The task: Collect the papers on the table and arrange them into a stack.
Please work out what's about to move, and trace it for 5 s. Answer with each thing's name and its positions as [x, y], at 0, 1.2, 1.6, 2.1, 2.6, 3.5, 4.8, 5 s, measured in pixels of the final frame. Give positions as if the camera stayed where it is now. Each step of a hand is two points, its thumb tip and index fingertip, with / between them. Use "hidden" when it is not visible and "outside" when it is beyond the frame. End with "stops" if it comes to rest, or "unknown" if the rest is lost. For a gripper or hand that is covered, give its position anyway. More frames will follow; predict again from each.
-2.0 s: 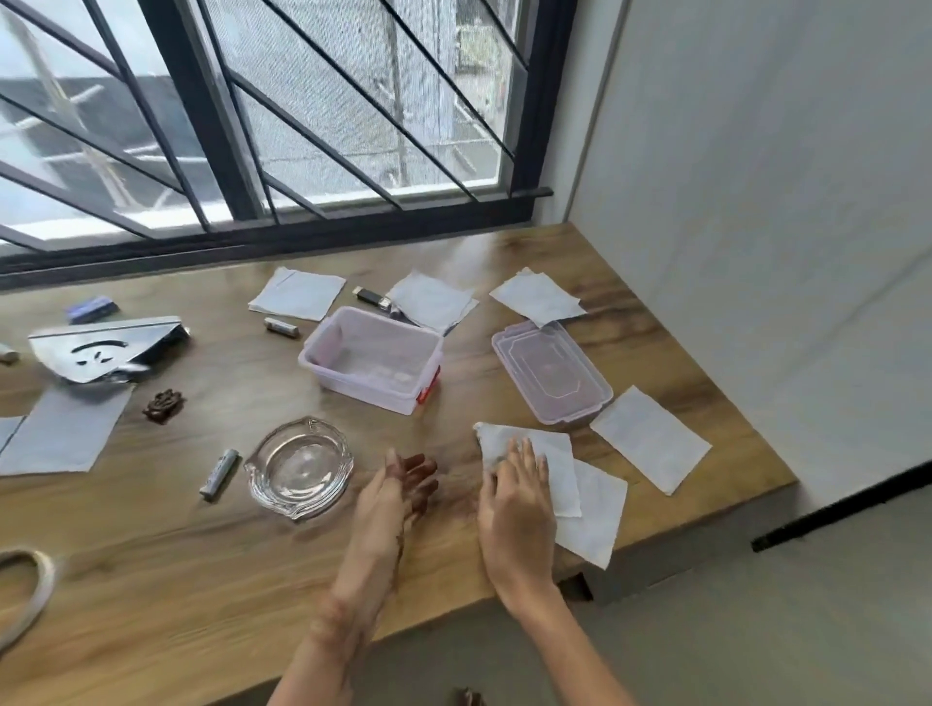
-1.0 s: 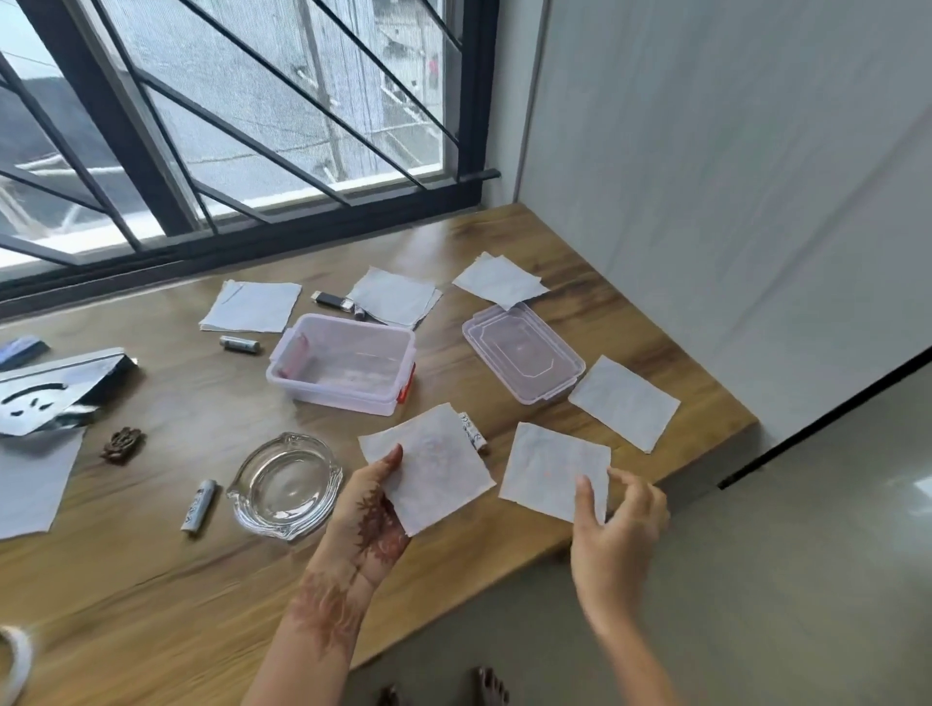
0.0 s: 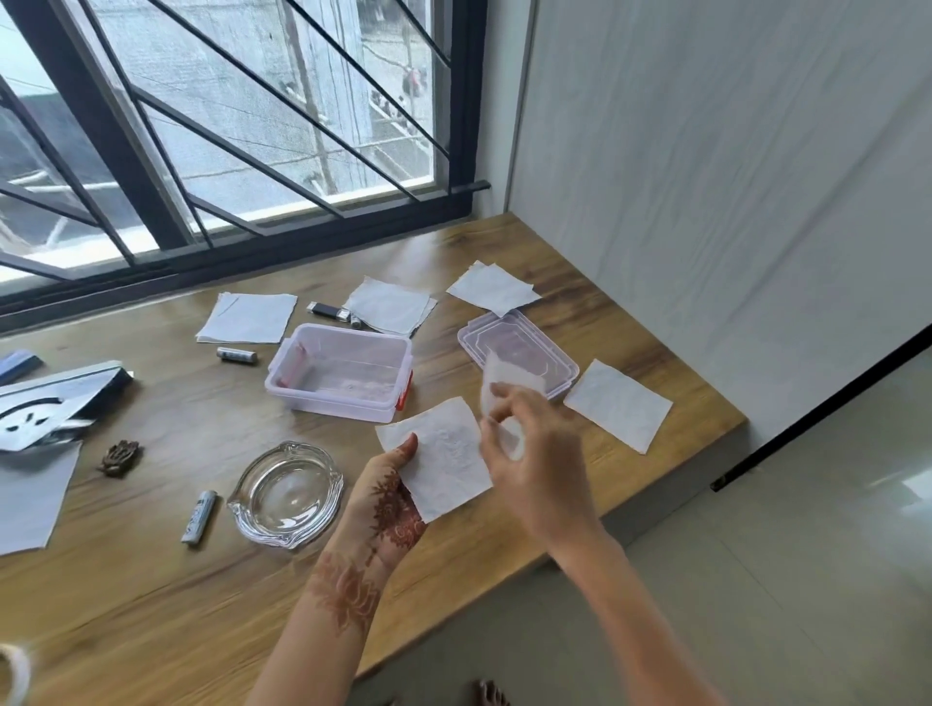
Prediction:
white paper sheet: [619, 405] [612, 403] [612, 367] hidden hidden hidden hidden hidden
white paper sheet: [494, 288] [494, 288] [494, 288] [494, 288] [494, 288] [496, 264] hidden hidden
stack of white papers: hidden [452, 407] [460, 399] [432, 371] [406, 345] [401, 313] [367, 334] [356, 340]
left hand: [426, 434]/[457, 438] [438, 389]/[435, 360] [437, 386]/[445, 362] unknown
right hand: [481, 423]/[485, 420] [652, 407]/[657, 413] [612, 345]/[620, 340] unknown

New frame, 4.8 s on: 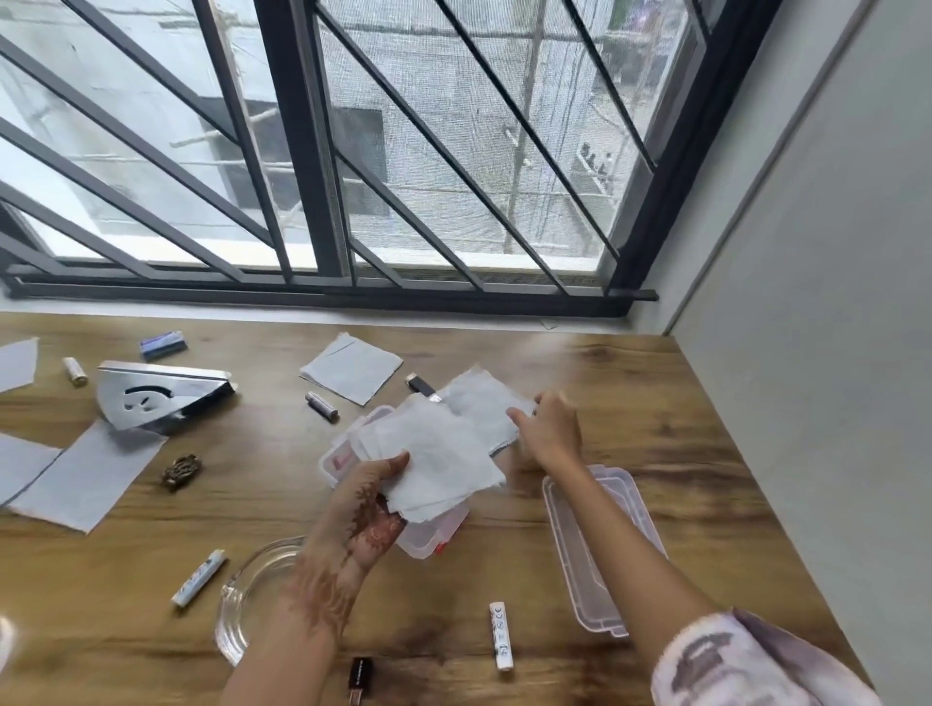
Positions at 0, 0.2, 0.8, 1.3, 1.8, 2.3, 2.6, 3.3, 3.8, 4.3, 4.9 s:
white paper sheet: [485, 403] [481, 402] [492, 360] [409, 447] hidden hidden hidden hidden hidden hidden hidden
white paper sheet: [351, 367] [351, 367] [351, 367] [351, 367] [351, 367] [347, 365] [337, 344] [178, 449] hidden hidden hidden
white paper sheet: [87, 475] [87, 475] [87, 475] [87, 475] [87, 475] [87, 475] [87, 475] [87, 475] [87, 475] [100, 461] [55, 465]
stack of white papers: [431, 459] [420, 457] [418, 459] [393, 466] [301, 454] [205, 434] [194, 437] [151, 479] [86, 526] outside outside
left hand: [418, 451]/[424, 426] [405, 451]/[411, 425] [403, 450]/[406, 416] [335, 416]/[413, 417] [288, 447]/[303, 424] [178, 426]/[211, 405] [179, 430]/[200, 413] [115, 432]/[176, 420] [97, 510]/[126, 512] outside outside
right hand: [512, 407]/[535, 403] [510, 406]/[522, 410] [492, 377]/[495, 349] [452, 471]/[444, 456] [417, 383]/[404, 369] [368, 361]/[389, 359] [367, 344]/[363, 344] [228, 441]/[212, 456] [139, 493]/[144, 514] [140, 455]/[164, 447] [64, 451]/[71, 453]

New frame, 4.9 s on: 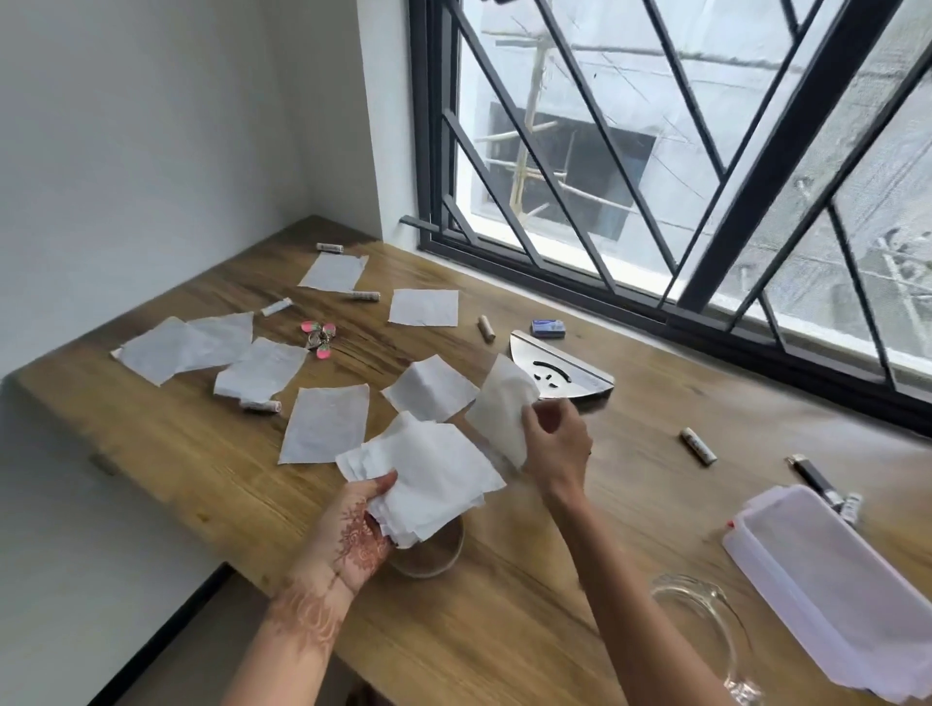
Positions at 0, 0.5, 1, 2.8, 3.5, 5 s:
white paper sheet: [502, 409] [403, 449] hidden hidden hidden hidden
white paper sheet: [325, 424] [325, 424] [325, 424] [352, 418] [372, 409] [247, 409]
stack of white papers: [422, 475] [388, 460] [359, 436] [257, 419] [224, 431] [173, 380]
left hand: [407, 468]/[421, 460] [366, 421]/[405, 424] [360, 429]/[372, 432] [249, 406]/[261, 409] [212, 413]/[231, 424] [160, 350]/[209, 368]
right hand: [528, 405]/[529, 408] [413, 457]/[399, 444] [387, 423]/[397, 415] [313, 403]/[323, 400] [354, 409]/[357, 408] [229, 378]/[219, 368]

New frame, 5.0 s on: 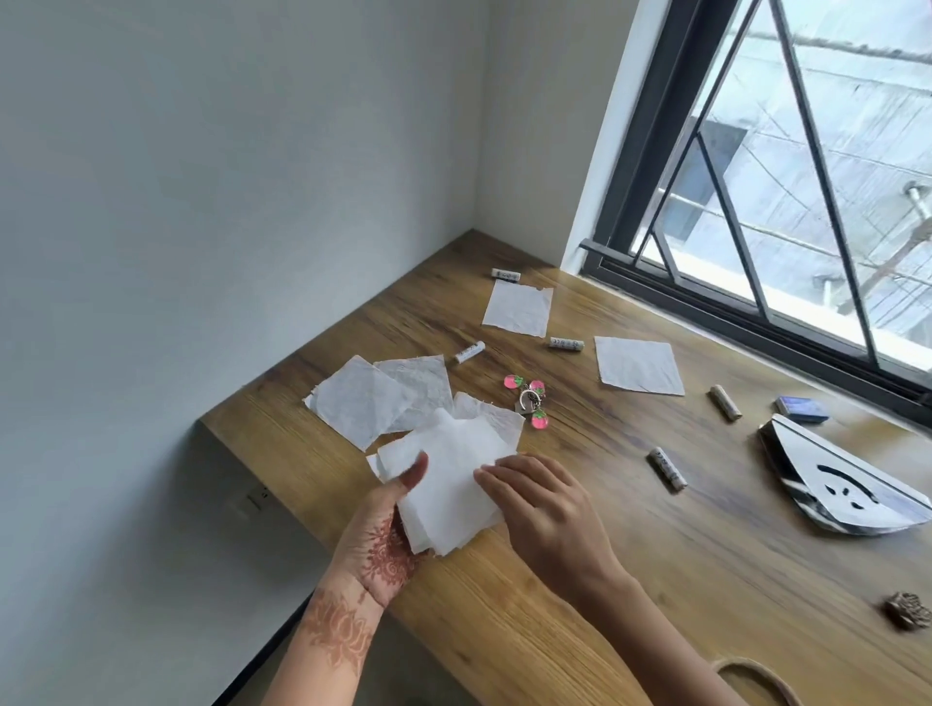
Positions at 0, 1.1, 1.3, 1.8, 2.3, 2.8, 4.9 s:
white paper sheet: [491, 418] [479, 363] [441, 380] [426, 438] hidden hidden hidden
white paper sheet: [415, 387] [415, 387] [415, 387] [415, 387] [415, 387] [415, 387] [450, 369]
stack of white papers: [441, 485] [412, 464] [412, 465] [419, 451] [444, 437] [450, 435] [365, 457]
left hand: [444, 455]/[462, 459] [392, 452]/[410, 454] [395, 446]/[415, 456] [369, 400]/[435, 411] [430, 425]/[434, 413] [437, 419]/[440, 411] [337, 458]/[348, 462]
right hand: [499, 482]/[482, 465] [502, 381]/[511, 367] [455, 436]/[456, 405] [445, 505]/[428, 476] [578, 378]/[580, 368] [624, 374]/[614, 401] [458, 368]/[465, 362]

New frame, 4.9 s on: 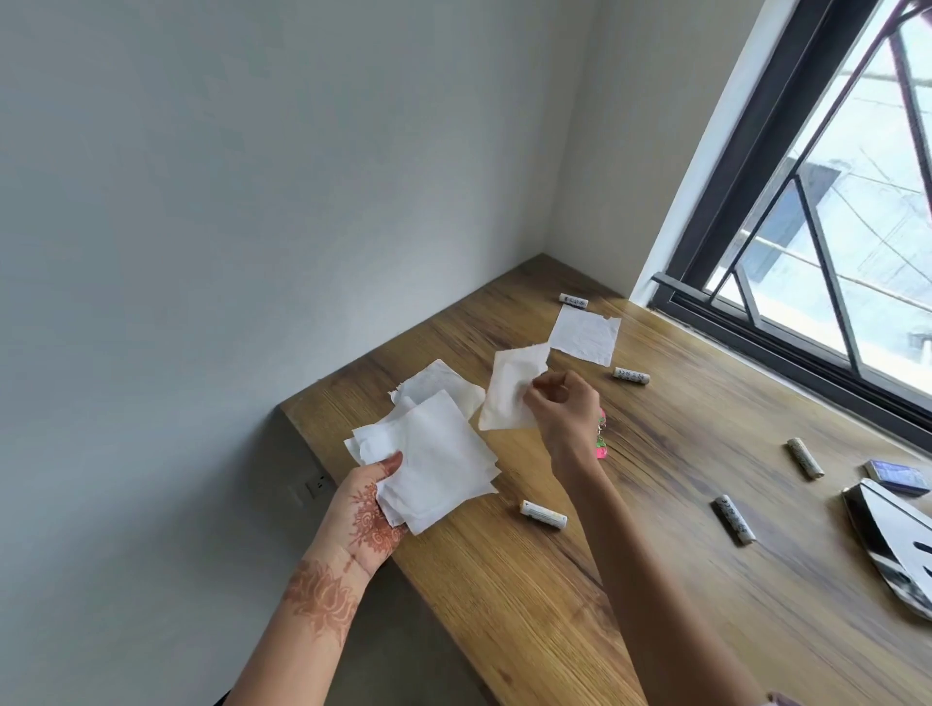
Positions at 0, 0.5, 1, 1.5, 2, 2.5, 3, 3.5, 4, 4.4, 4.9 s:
white paper sheet: [514, 387] [459, 444] hidden hidden hidden hidden hidden hidden hidden hidden hidden
white paper sheet: [438, 386] [438, 386] [438, 386] [440, 388] [493, 366] [458, 456] hidden hidden hidden hidden hidden
white paper sheet: [584, 335] [584, 335] [584, 335] [584, 335] [584, 335] [584, 335] [584, 335] [582, 328] [568, 352] [532, 461] hidden
stack of white papers: [430, 461] [440, 464] [431, 462] [409, 464] [430, 464] [450, 470] [472, 461] [483, 433] [503, 445] [521, 475] [607, 565]
left hand: [403, 459]/[414, 464] [420, 436]/[457, 435] [406, 467]/[425, 475] [384, 464]/[392, 467] [401, 450]/[422, 455] [417, 426]/[449, 439] [450, 453]/[462, 457] [454, 429]/[461, 430] [485, 433]/[501, 438] [494, 443]/[543, 454] [595, 546]/[625, 563]
right hand: [525, 387]/[532, 382] [479, 457]/[473, 457] [510, 449]/[487, 406] [480, 403]/[487, 405] [510, 363]/[523, 365] [481, 507]/[485, 511] [542, 417]/[545, 411] [611, 351]/[607, 353] [579, 355]/[583, 363] [521, 505]/[531, 517] [625, 592]/[622, 590]

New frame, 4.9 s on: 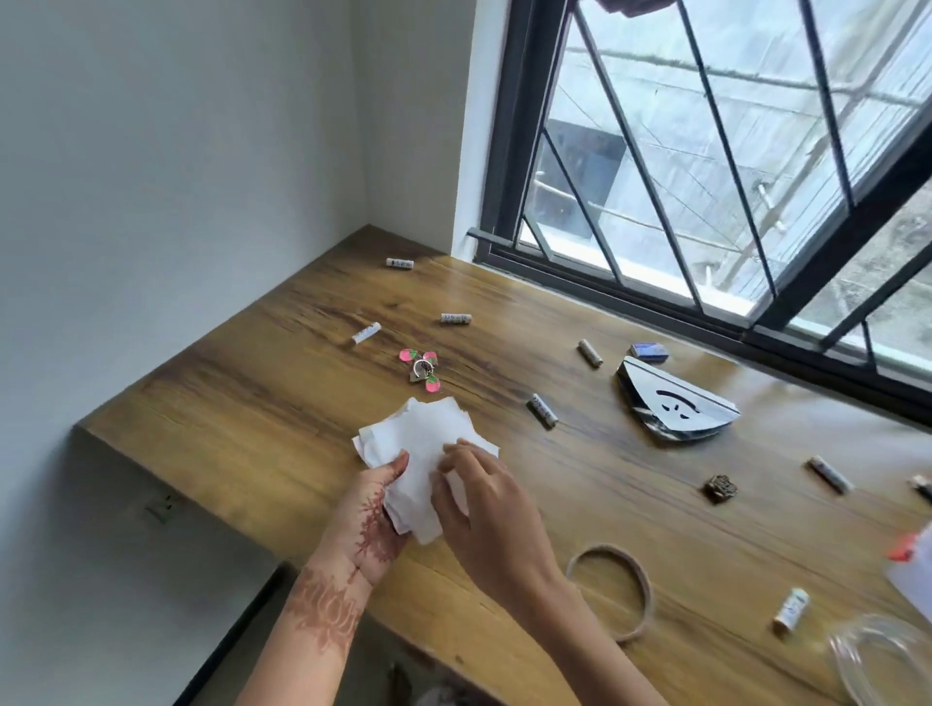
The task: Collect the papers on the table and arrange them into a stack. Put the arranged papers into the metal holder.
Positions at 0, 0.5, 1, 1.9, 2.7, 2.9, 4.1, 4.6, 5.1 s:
stack of white papers: [424, 460] [525, 437] [571, 417] [597, 460] [655, 465] [672, 466] [812, 484] [746, 499] [696, 510]
metal napkin holder: [674, 403] [674, 403] [664, 401] [718, 545] [771, 602] [771, 602] [771, 602] [771, 602] hidden
left hand: [418, 451]/[443, 456] [509, 418]/[524, 420] [558, 397]/[570, 399] [581, 440]/[606, 430] unknown
right hand: [433, 471]/[436, 474] [697, 448]/[696, 405] [720, 449]/[705, 424] [742, 561]/[731, 577] [791, 521]/[801, 500] [832, 472]/[790, 448] [842, 518]/[869, 509] unknown

